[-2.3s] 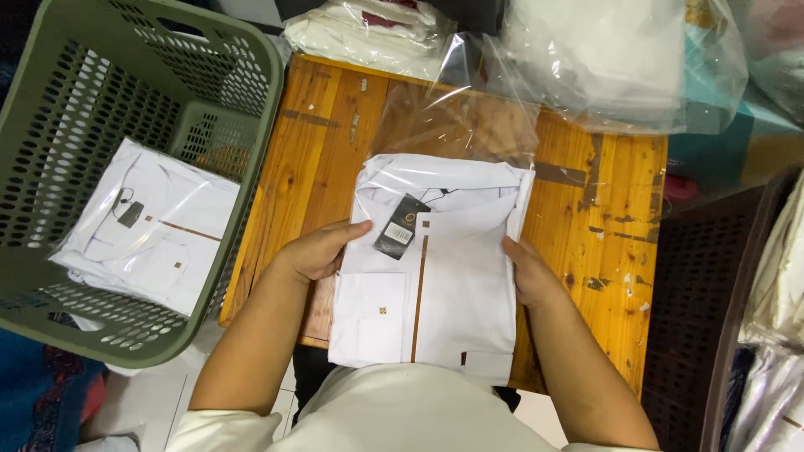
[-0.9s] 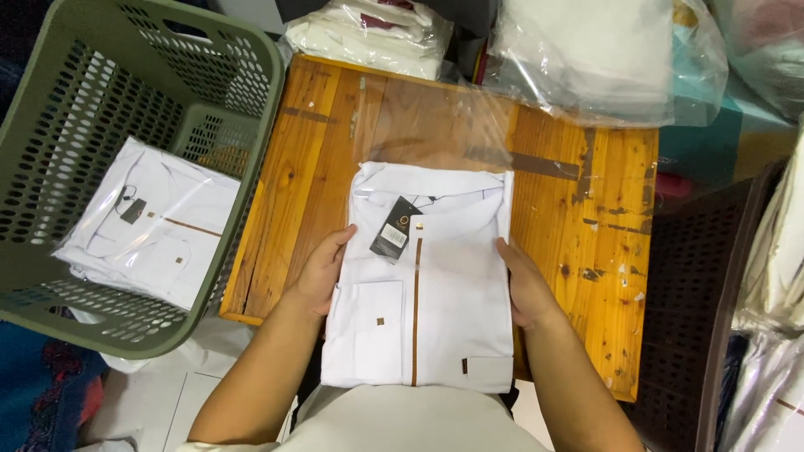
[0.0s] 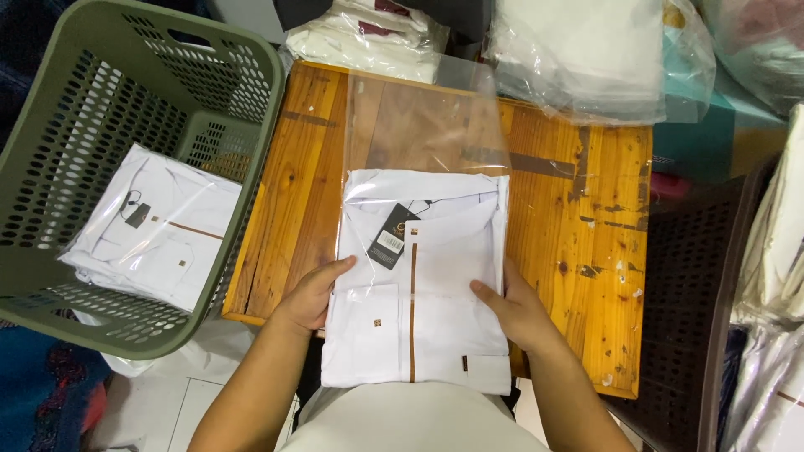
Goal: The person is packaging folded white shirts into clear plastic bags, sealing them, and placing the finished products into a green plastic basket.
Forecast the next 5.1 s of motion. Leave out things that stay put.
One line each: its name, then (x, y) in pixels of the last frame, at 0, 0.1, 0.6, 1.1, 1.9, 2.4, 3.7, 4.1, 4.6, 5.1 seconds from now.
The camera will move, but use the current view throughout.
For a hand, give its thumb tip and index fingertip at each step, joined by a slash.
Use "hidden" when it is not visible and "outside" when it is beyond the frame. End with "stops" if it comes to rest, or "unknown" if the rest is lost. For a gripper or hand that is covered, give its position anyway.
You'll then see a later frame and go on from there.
folded white shirt with brown stripe: (420, 280) (420, 279) (419, 266) (417, 261) (421, 262) (415, 263) (424, 198) (427, 208) stops
clear plastic bag: (423, 180) (422, 174) (413, 160) (414, 148) (421, 152) (413, 153) (420, 118) (416, 127) stops
left hand: (355, 256)/(377, 260) (356, 259)/(376, 258) (354, 226)/(369, 216) (348, 214)/(361, 198) (352, 214)/(372, 202) (339, 239)/(368, 229) (346, 195)/(347, 173) (364, 176)/(394, 176) (362, 185)/(383, 181) (365, 175)/(386, 179)
right hand: (471, 276)/(492, 252) (473, 274)/(493, 253) (494, 181)/(489, 183) (488, 183)/(499, 168) (510, 182)/(505, 172) (491, 245)/(481, 223) (474, 218)/(514, 173) (385, 324)/(360, 268) (380, 309)/(357, 261) (381, 306)/(358, 251)

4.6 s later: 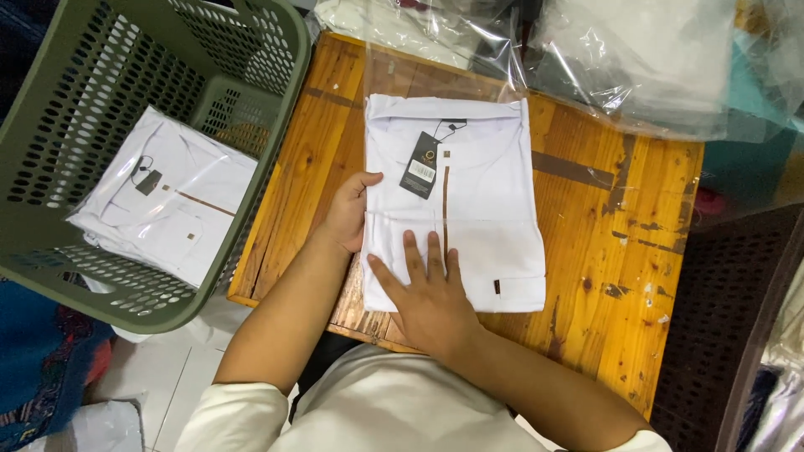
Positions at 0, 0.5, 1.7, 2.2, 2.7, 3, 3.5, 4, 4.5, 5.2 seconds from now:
folded white shirt with brown stripe: (451, 205) (455, 202) (439, 201) (430, 192) (428, 197) (426, 189) (436, 204) (434, 202) (434, 192) (427, 203)
clear plastic bag: (448, 116) (451, 118) (443, 130) (429, 123) (425, 126) (425, 120) (441, 127) (441, 132) (439, 132) (428, 141)
left hand: (383, 174)/(405, 172) (388, 165)/(409, 171) (354, 188)/(372, 173) (343, 170)/(369, 159) (336, 214)/(367, 205) (379, 233)/(362, 205) (343, 192)/(369, 186) (339, 194)/(358, 180) (368, 228)/(360, 184) (368, 220)/(353, 184)
right hand: (390, 307)/(372, 256) (392, 304)/(373, 247) (515, 232)/(514, 223) (500, 232)/(505, 210) (497, 235)/(503, 226) (484, 234)/(496, 226) (509, 214)/(513, 223) (549, 215)/(495, 215) (508, 234)/(510, 217) (482, 257)/(502, 220)

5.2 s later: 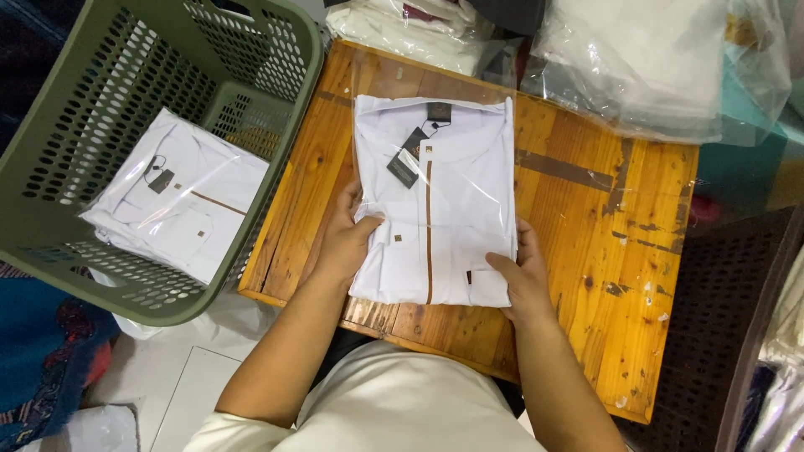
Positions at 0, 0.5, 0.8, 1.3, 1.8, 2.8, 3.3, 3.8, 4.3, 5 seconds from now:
folded white shirt with brown stripe: (433, 202) (432, 200) (441, 196) (435, 187) (439, 182) (435, 170) (430, 158) (429, 148) stops
left hand: (376, 218)/(361, 184) (340, 209)/(354, 181) (384, 261)/(366, 192) (378, 230)/(363, 180) (374, 277)/(379, 184) (396, 249)/(365, 203) (407, 243)/(386, 216) (412, 220)/(387, 203) (418, 219)/(398, 191) (413, 214)/(393, 197)
right hand: (487, 254)/(506, 219) (525, 232)/(510, 206) (552, 242)/(522, 221) (490, 247)/(514, 216) (485, 269)/(507, 231) (480, 218)/(501, 208) (464, 241)/(491, 213) (464, 224)/(488, 220) (465, 224)/(491, 203) (472, 228)/(511, 211)

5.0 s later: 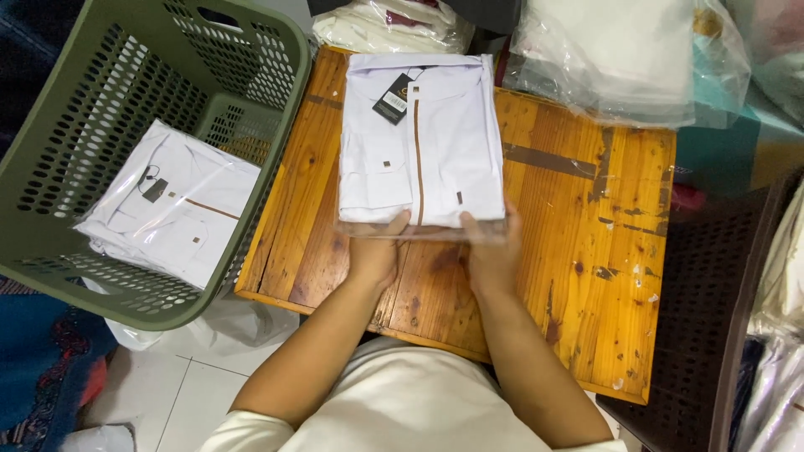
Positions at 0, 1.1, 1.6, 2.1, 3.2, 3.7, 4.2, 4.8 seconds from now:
left hand: (405, 206)/(385, 191) (328, 244)/(340, 245) (414, 175)/(410, 139) (418, 182)/(389, 133) (400, 124)/(369, 97) (427, 158)/(408, 114) (428, 167)/(407, 120) (426, 167)/(406, 115)
right hand: (463, 218)/(501, 201) (510, 257)/(501, 253) (441, 184)/(448, 149) (443, 195)/(469, 151) (430, 139)/(470, 109) (451, 158)/(459, 134) (424, 212)/(445, 148) (528, 294)/(533, 313)

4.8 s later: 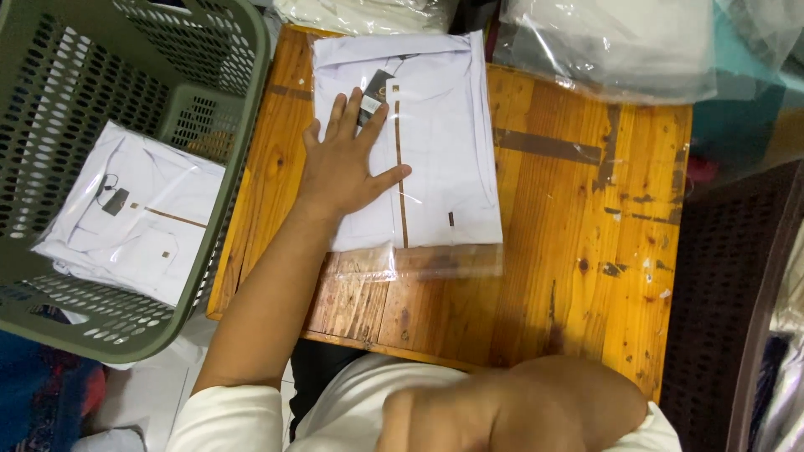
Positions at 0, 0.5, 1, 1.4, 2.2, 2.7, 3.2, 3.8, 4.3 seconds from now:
left hand: (409, 166)/(384, 105) (407, 166)/(383, 103) (408, 167)/(383, 102) (403, 170)/(385, 105) (489, 263)/(485, 262) (477, 241)/(491, 244) (485, 248)/(491, 239) (494, 247)/(505, 235) (493, 245)/(498, 248)
right hand: outside/(533, 424) (269, 338)/(332, 348) (281, 299)/(321, 298) (357, 283)/(404, 269) (511, 259)/(506, 251) (514, 239)/(510, 236) (500, 246)/(502, 238) (510, 245)/(508, 241) (510, 255)/(513, 243)

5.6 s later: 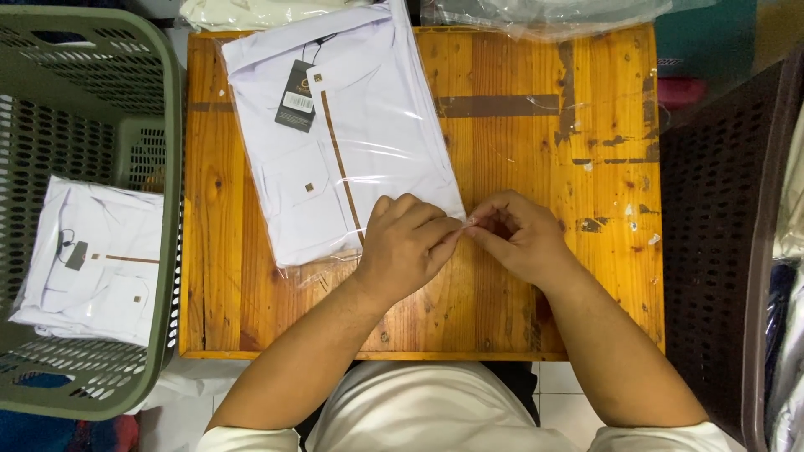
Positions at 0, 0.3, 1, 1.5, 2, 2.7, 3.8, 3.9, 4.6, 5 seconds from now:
folded white shirt with brown stripe: (339, 133) (338, 133) (340, 132) (341, 132) (341, 133) (346, 142) stops
clear plastic bag: (342, 141) (340, 140) (342, 140) (343, 140) (343, 140) (348, 153) (359, 156) stops
thin clear adhesive backing strip: hidden hidden hidden hidden hidden (405, 263) (480, 308) (519, 314) hidden hidden
left hand: (458, 228)/(456, 229) (455, 227)/(457, 228) (452, 229)/(456, 227) (458, 227)/(457, 228) (451, 223)/(450, 226) (494, 294)/(497, 295) (438, 277)/(434, 259) (435, 283)/(431, 261) (378, 234)/(357, 176) (382, 241)/(375, 187)
right hand: (470, 230)/(473, 216) (472, 231)/(473, 217) (471, 230)/(472, 217) (470, 229)/(473, 215) (465, 233)/(467, 207) (443, 284)/(436, 271) (537, 315)/(535, 317) (595, 303)/(574, 308) (650, 143)/(728, 140) (637, 183)/(704, 114)

